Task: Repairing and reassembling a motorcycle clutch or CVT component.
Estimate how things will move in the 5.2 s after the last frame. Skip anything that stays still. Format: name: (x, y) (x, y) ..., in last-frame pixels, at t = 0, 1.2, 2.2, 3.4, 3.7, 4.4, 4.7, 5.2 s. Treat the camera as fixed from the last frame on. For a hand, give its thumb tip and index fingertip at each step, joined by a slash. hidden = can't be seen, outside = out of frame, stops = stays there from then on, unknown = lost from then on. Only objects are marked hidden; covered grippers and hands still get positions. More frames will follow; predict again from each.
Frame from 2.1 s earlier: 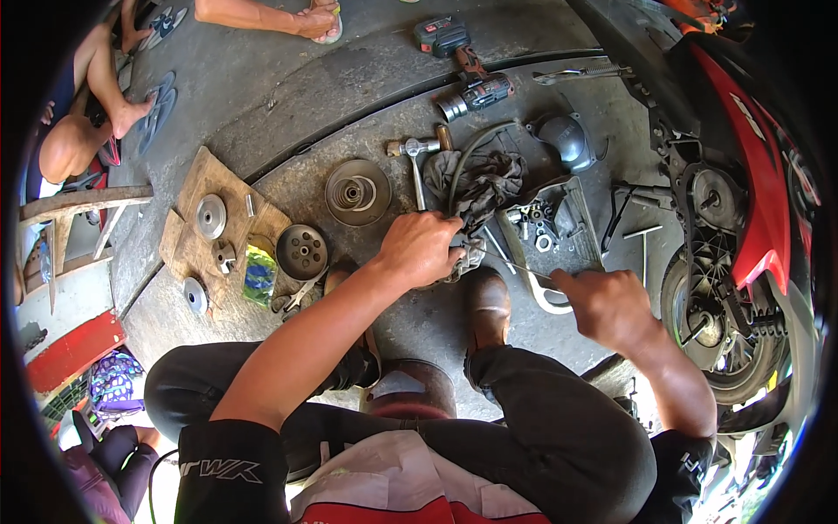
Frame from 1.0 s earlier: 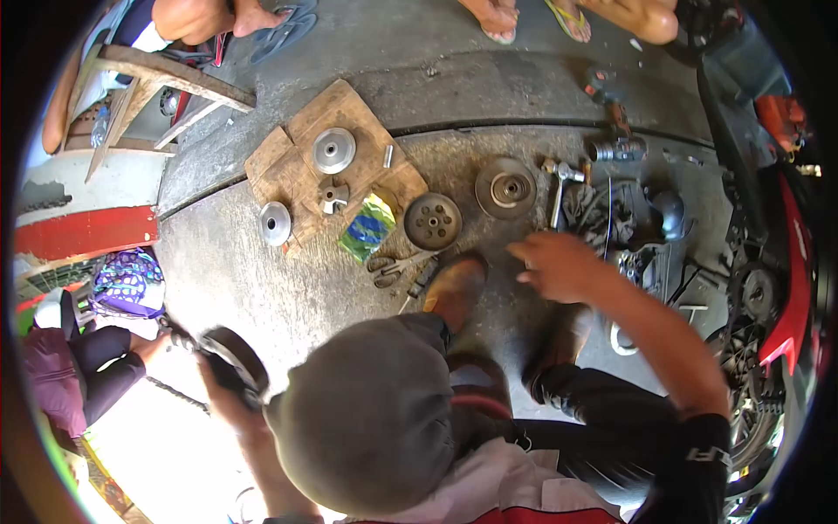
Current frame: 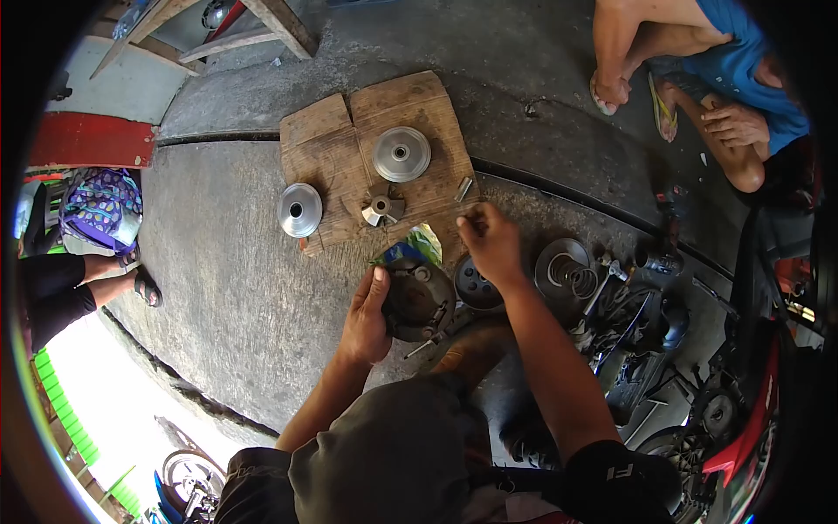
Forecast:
clutch shoe assembly: (415, 300) (558, 304) (556, 312) (527, 334) (524, 312) (547, 322) stops
light crumpled rag: (572, 344) (572, 344) (572, 344) (572, 344) (572, 344) (530, 314) (543, 316) (406, 248)
driven pulley with coil spring: (566, 270) (566, 270) (566, 270) (568, 271) (558, 248) (550, 230) stops
left hand: (380, 266)/(404, 263) (557, 308)/(549, 273) (559, 321)/(550, 280) (561, 288)/(568, 251) (549, 261)/(559, 237) (551, 298)/(550, 308) (561, 299)/(557, 304) (410, 236)/(400, 211)
right hand: (462, 224)/(474, 217) (583, 329)/(595, 325) (582, 335)/(580, 334) (542, 347)/(535, 341) (535, 327)/(538, 336) (532, 343)/(543, 323) (522, 336)/(533, 326) (590, 356)/(592, 355)

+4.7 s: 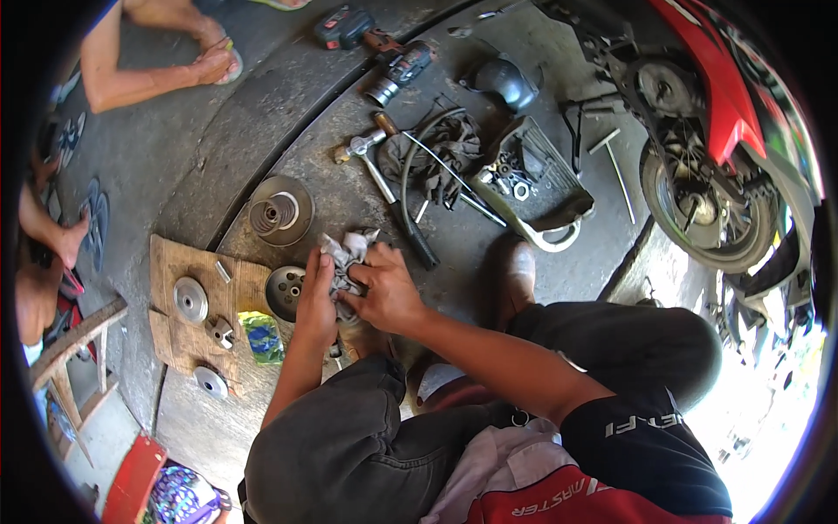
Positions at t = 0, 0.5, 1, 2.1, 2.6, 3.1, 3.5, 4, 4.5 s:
light crumpled rag: (346, 265) (255, 333) (256, 348) stops
steel hammer with black grip: (381, 183) (381, 183) (381, 183) (383, 179) (443, 210) (423, 235) (419, 242) (399, 256) (422, 269)
steel socket: hidden hidden hidden (347, 226) (335, 239) (360, 242) stops
left hand: (320, 252)/(340, 246) (247, 327)/(230, 321) (321, 286)/(303, 261) (355, 249)/(348, 235) (355, 251)/(334, 239) (362, 246)/(357, 229) (366, 243)/(360, 228) stops
right hand: (346, 301)/(347, 282) (454, 215)/(456, 210) (492, 195)/(498, 189) (385, 200)/(399, 193) (434, 221)/(440, 239) (421, 245)/(431, 258) (423, 255)/(435, 267) (410, 273)/(425, 275) (405, 274)/(420, 274)

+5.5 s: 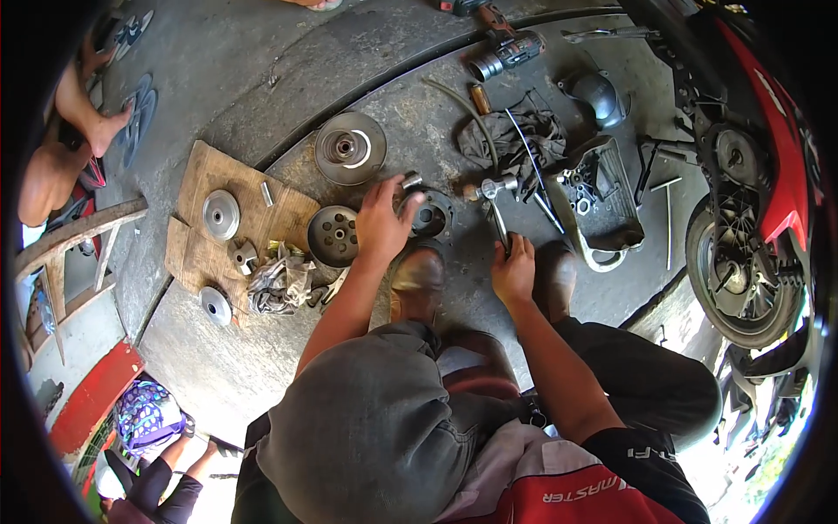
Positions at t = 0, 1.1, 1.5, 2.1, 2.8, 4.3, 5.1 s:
steel hammer with black grip: (500, 225) (494, 227) (494, 227) (494, 227) (468, 225) (526, 241) (526, 241)
steel socket: (411, 181) (422, 190) (427, 194) (427, 194) (420, 198) (436, 155) (436, 155)
left hand: (419, 199)/(404, 183) (409, 179)/(417, 172) (430, 202)/(429, 183) (437, 203)/(432, 184) (437, 204)/(433, 183) (427, 162)/(423, 142) (437, 224)/(420, 203)
right hand: (500, 242)/(509, 235) (433, 215)/(456, 231) (434, 225)/(454, 226) (444, 223)/(464, 230) (466, 232)/(477, 244) (595, 213)/(599, 211) (528, 211)/(531, 208)

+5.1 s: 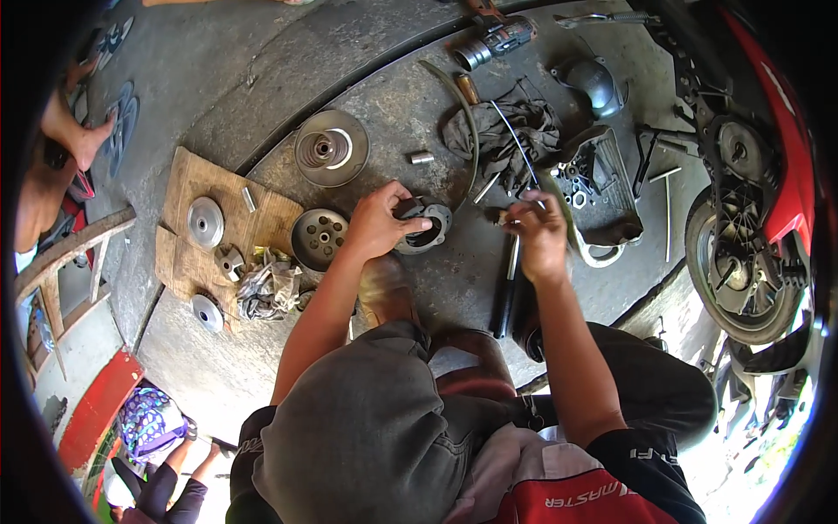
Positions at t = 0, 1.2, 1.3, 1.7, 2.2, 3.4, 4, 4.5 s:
clutch shoe assembly: (420, 224) (382, 225) (385, 226) (375, 229) (380, 246) (381, 255) (388, 264) (388, 269)
left hand: (425, 223)/(406, 202) (406, 248)/(366, 221) (406, 249)/(367, 222) (403, 240)/(362, 219) (377, 236)/(351, 218) (400, 260)/(366, 233) (397, 256)/(386, 225) (403, 260)/(391, 229)
right hand: (521, 207)/(523, 204) (424, 234)/(424, 233) (423, 234)/(423, 234) (422, 237)/(421, 235) (438, 317)/(439, 298) (411, 256)/(418, 218) (411, 254)/(424, 225) (413, 263)/(419, 231)

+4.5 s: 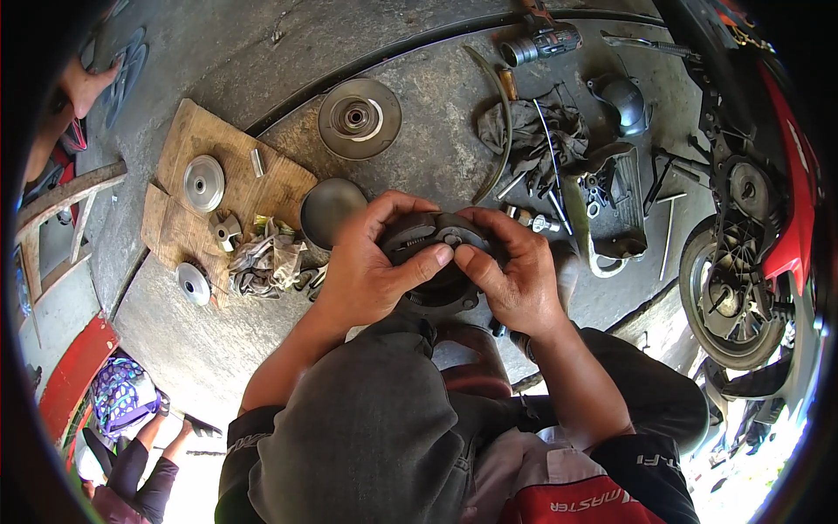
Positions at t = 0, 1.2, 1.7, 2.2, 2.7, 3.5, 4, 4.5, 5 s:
clutch shoe assembly: (441, 258) (391, 269) (392, 272) (387, 265) (367, 243) (364, 244) (376, 250) (382, 267) (396, 255)
yellow-handled long-nose pliers: hidden hidden (552, 181) (559, 217) (511, 288) (492, 291) (491, 291) (485, 302) (491, 280)
left hand: (448, 249)/(433, 213) (372, 261)/(357, 232) (383, 262)/(370, 233) (391, 244)/(380, 215) (402, 233)/(379, 195) (405, 239)/(376, 202) (411, 248)/(388, 212) (408, 262)/(391, 225) (397, 239)/(379, 210)
right hand: (454, 253)/(460, 220) (566, 108)/(571, 103) (530, 186)/(561, 182) (571, 232)/(551, 206) (517, 338)/(503, 293) (502, 339)/(492, 321) (495, 335)/(499, 316) (494, 341)/(489, 332) (503, 317)/(484, 309)

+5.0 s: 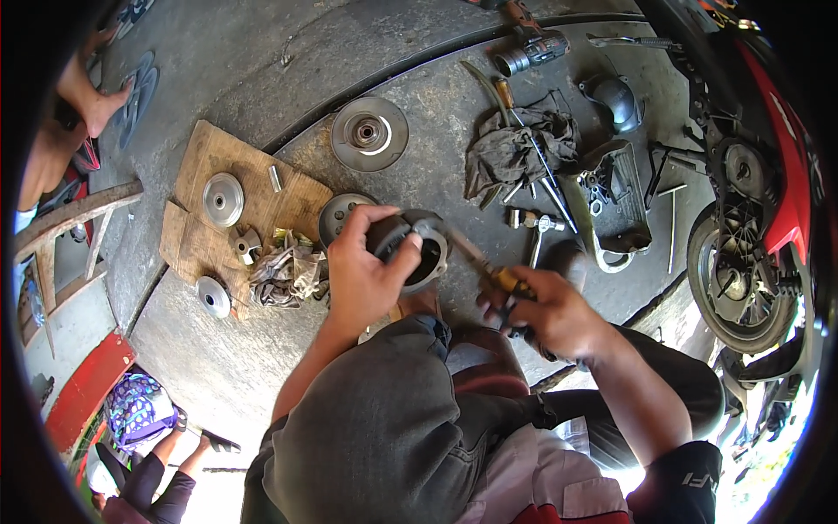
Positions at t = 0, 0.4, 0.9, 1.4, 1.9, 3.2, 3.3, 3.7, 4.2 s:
clutch shoe assembly: (411, 249) (429, 227) (442, 208) stops
steel hammer with black grip: (536, 249) (536, 249) (536, 249) (533, 269) (531, 252) (491, 199) (532, 201) (498, 212) (545, 254)
steel socket: hidden hidden hidden hidden (441, 210) (447, 187) (447, 188) (447, 187) (432, 181)
yellow-handled long-nose pliers: (501, 278) (509, 248) stops
left hand: (411, 240)/(393, 215) (403, 227)/(402, 219) (420, 225)/(402, 210) (449, 228)/(440, 210) (458, 217)/(452, 198) (453, 194)/(451, 177) (456, 194)/(453, 178) (450, 195)/(452, 179) (445, 186)/(442, 169)
right hand: (514, 309)/(496, 303) (492, 259)/(508, 243) (437, 221)/(456, 229) (506, 219)/(520, 207) (503, 221)/(515, 219) (487, 202)/(494, 211) (501, 202)/(503, 209) (481, 205)/(488, 215) (555, 242)/(558, 242)

